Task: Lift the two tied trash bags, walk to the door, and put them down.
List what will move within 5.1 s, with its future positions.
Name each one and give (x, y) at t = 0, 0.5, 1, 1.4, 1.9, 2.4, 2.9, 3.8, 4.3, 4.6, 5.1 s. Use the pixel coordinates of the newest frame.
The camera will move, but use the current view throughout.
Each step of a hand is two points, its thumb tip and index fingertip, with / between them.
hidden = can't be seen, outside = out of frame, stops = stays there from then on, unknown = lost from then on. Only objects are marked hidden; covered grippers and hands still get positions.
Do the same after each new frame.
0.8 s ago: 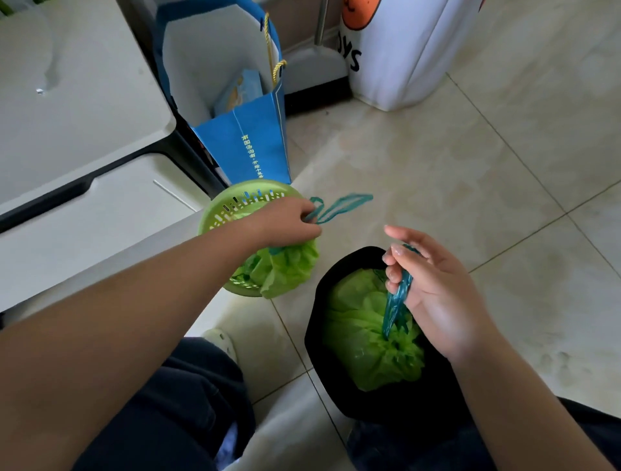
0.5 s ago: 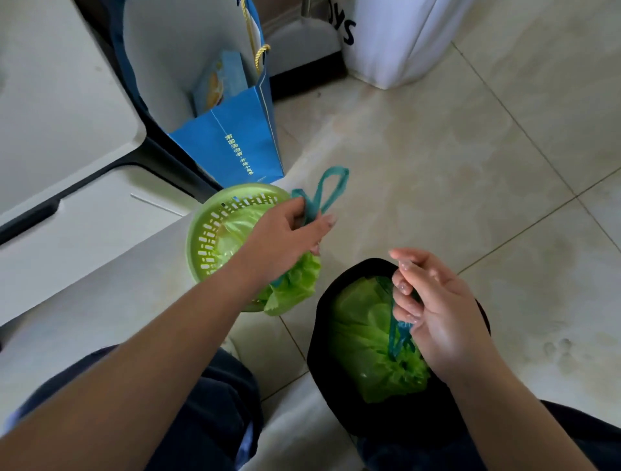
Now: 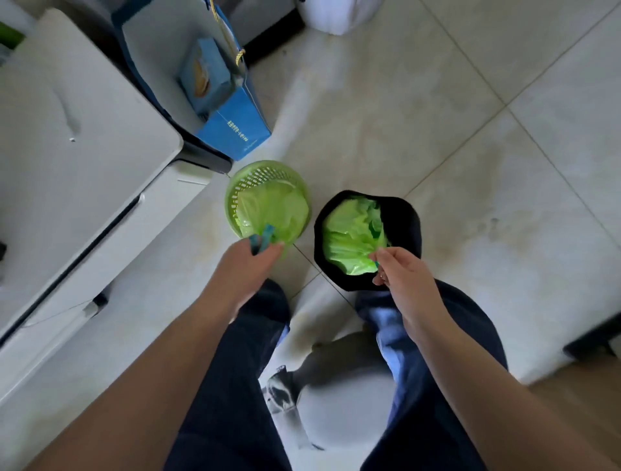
small green drawstring trash bag: (272, 212) (301, 336) hidden hidden hidden hidden hidden hidden hidden hidden hidden
large green drawstring trash bag: (352, 235) (461, 315) hidden hidden hidden hidden hidden hidden hidden hidden hidden
left hand: (285, 242)/(270, 258) (278, 288)/(293, 354) unknown
right hand: (379, 250)/(366, 259) (547, 315)/(527, 352) unknown

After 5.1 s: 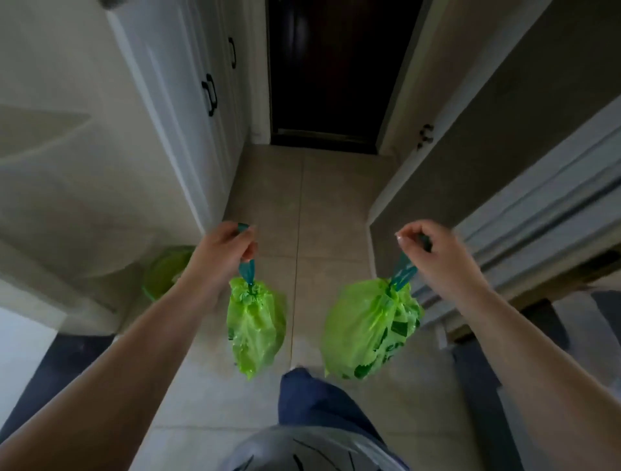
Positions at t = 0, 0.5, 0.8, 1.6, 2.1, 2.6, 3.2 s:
small green drawstring trash bag: (256, 326) (260, 118) (268, 66) (276, 46) (263, 67) (257, 98) (257, 102)
large green drawstring trash bag: (369, 328) (327, 118) (319, 64) (303, 45) (279, 63) (263, 89) (262, 96)
left hand: (254, 227)/(252, 245) (261, 69)/(261, 75) (269, 32)/(271, 35) (264, 36)/(268, 41) (258, 67)/(260, 69) (252, 100)/(254, 99) (250, 102)/(250, 103)
right hand: (397, 236)/(393, 238) (343, 69)/(341, 74) (335, 29)/(334, 31) (303, 35)/(304, 40) (280, 57)/(282, 62) (262, 83)/(264, 88) (263, 89)/(262, 93)

